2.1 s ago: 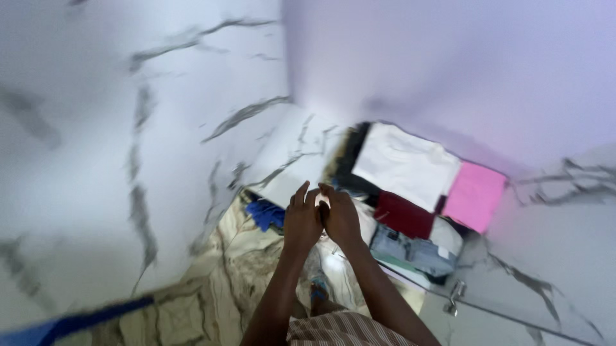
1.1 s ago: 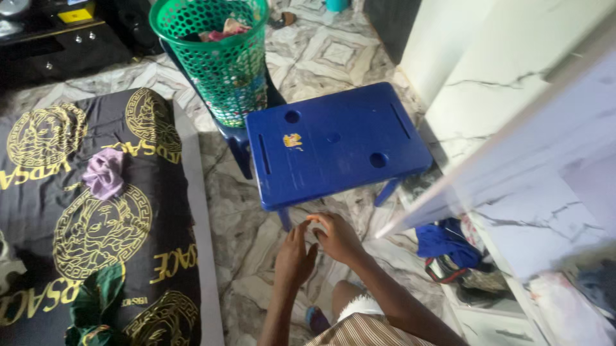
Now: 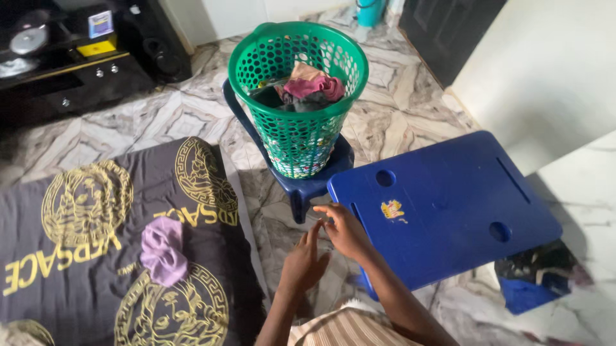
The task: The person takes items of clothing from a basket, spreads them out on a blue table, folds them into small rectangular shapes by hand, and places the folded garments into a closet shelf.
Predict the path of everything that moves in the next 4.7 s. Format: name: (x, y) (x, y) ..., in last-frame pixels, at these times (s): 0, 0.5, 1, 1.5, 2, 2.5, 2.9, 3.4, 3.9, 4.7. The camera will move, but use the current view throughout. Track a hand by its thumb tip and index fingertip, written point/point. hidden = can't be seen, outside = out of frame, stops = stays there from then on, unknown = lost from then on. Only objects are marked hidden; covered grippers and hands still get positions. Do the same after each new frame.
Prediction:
white T-shirt with colourful scribbles: hidden (280, 87) (280, 87) (281, 84) (281, 82) (304, 45) (285, 29) (355, 69) (376, 152) (431, 187)
left hand: (329, 257)/(317, 219) (314, 177)/(310, 145) (274, 94)/(282, 86) (281, 41)/(283, 44) (290, 53)/(290, 56) (289, 75)/(290, 80) (288, 11)/(295, 20) (328, 25)/(333, 24) (404, 101)/(425, 103) (384, 96)/(376, 82)
right hand: (327, 225)/(315, 209) (318, 149)/(317, 134) (294, 61)/(294, 55) (270, 81)/(273, 81) (296, 84)/(300, 85) (333, 26)/(340, 19) (341, 53)/(350, 43) (419, 87)/(442, 88) (405, 172)/(405, 166) (525, 225)/(529, 223)

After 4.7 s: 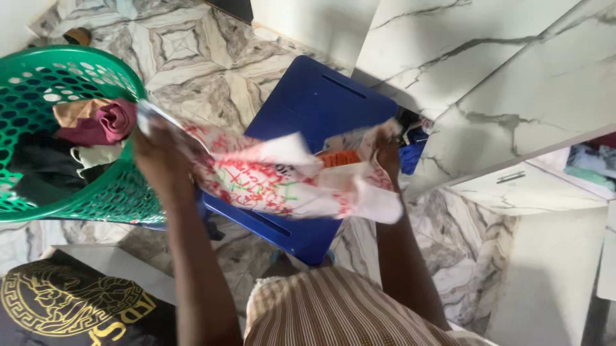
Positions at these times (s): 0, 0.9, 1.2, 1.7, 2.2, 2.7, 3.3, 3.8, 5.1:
white T-shirt with colourful scribbles: (274, 178) (273, 179) (279, 178) (286, 184) (311, 179) (306, 178) (323, 167) (309, 197) (337, 176)
left hand: (157, 124)/(136, 113) (288, 176)/(292, 189) (293, 181)/(298, 191) (248, 206)/(254, 193) (387, 192)/(385, 167) (290, 183)/(279, 155) (350, 194)/(338, 166) (264, 178)/(256, 171) (399, 220)/(408, 192)
right hand: (366, 146)/(368, 141) (293, 186)/(293, 182) (299, 187)/(306, 176) (318, 158)/(330, 153) (308, 180)/(305, 174) (295, 183)/(290, 174) (303, 169)/(294, 158) (304, 183)/(291, 171) (341, 168)/(337, 165)

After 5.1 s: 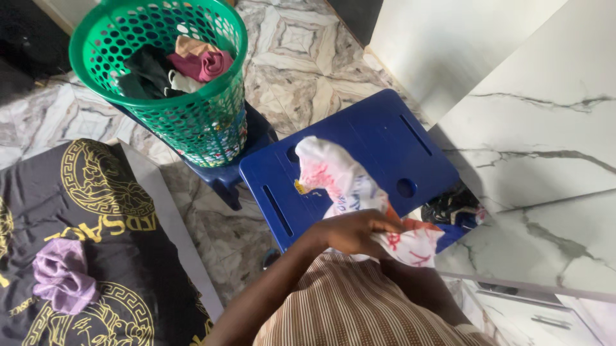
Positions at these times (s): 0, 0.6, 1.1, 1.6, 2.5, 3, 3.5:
white T-shirt with colourful scribbles: (354, 195) (313, 195) (310, 178) (338, 194) (371, 141) (348, 144) (335, 133)
left hand: (388, 267)/(412, 248) (196, 177)/(199, 170) (308, 193)/(313, 170) (312, 181)/(309, 171) (276, 104)/(257, 95) (356, 112)/(345, 112) (251, 66)/(240, 67)
right hand: (364, 193)/(361, 189) (463, 121)/(455, 125) (332, 186)/(322, 146) (349, 163)/(350, 140) (521, 108)/(525, 101) (385, 129)/(389, 111) (463, 142)/(481, 127)

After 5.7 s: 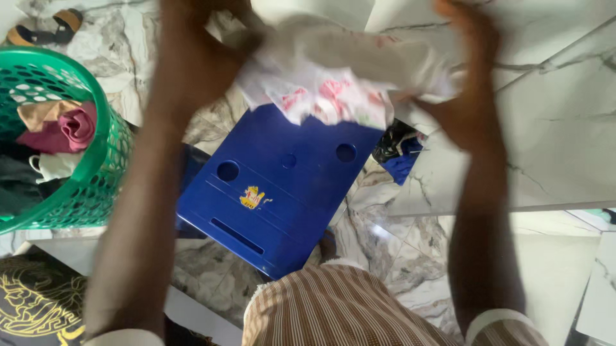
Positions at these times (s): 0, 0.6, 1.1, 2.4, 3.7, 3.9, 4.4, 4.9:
white T-shirt with colourful scribbles: (332, 77) (287, 169) (316, 132) (270, 147) (282, 150) (279, 151) (285, 150) (277, 149)
left hand: (259, 37)/(247, 15) (257, 186)/(234, 162) (193, 223)/(197, 205) (282, 243)/(276, 237) (251, 240)/(233, 250) (272, 248)/(263, 257) (268, 265)/(264, 266) (238, 220)/(224, 227)
right hand: (397, 87)/(422, 47) (316, 63)/(323, 10) (417, 18)/outside (367, 99)/(360, 95) (369, 100)/(371, 90) (365, 109)/(372, 99) (372, 110)/(379, 100) (274, 191)/(263, 184)

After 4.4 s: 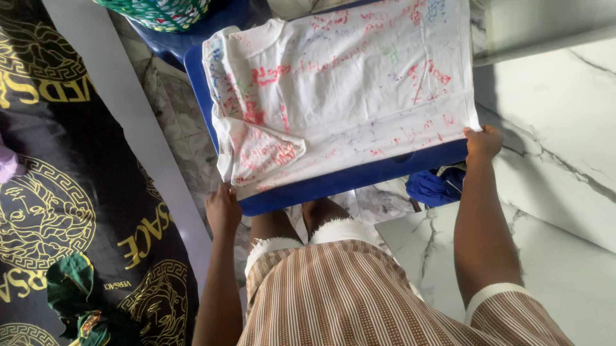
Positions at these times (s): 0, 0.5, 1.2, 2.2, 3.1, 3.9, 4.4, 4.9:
white T-shirt with colourful scribbles: (342, 91) (335, 91) (321, 89) (326, 92) (330, 96) stops
left hand: (233, 190)/(229, 187) (234, 132)/(215, 126) (231, 139)/(229, 132) (219, 125)/(222, 121) (227, 125)/(224, 120) (249, 196)/(249, 190) (243, 175)/(239, 167) (262, 182)/(254, 157)
right hand: (464, 128)/(481, 123) (293, 131)/(289, 116) (242, 153)/(247, 145) (247, 160)/(255, 145) (278, 129)/(280, 116) (305, 177)/(297, 174) (295, 166)/(293, 147) (369, 123)/(398, 102)

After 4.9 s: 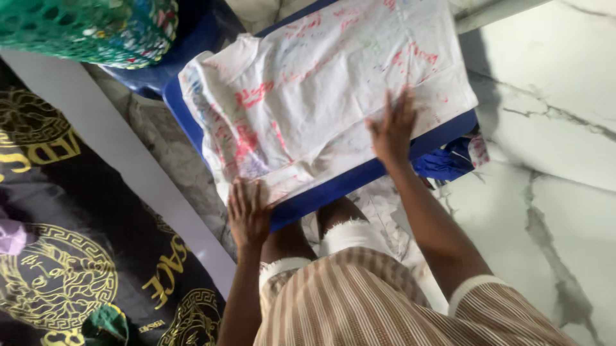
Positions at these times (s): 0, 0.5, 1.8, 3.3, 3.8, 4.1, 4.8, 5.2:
white T-shirt with colourful scribbles: (322, 101) (329, 93) (341, 84) (344, 114) (335, 126) (329, 115) (316, 124) (315, 125)
left hand: (271, 203)/(257, 181) (235, 205)/(227, 209) (266, 51)/(257, 39) (271, 163)/(257, 154) (217, 139)/(209, 145) (240, 153)/(232, 152) (245, 193)/(238, 182) (246, 195)/(245, 181)
right hand: (366, 121)/(391, 93) (466, 89)/(476, 96) outside (472, 46)/(461, 42) (431, 26)/(454, 4) (364, 54)/(384, 20) (271, 181)/(265, 177) (265, 182)/(263, 180)

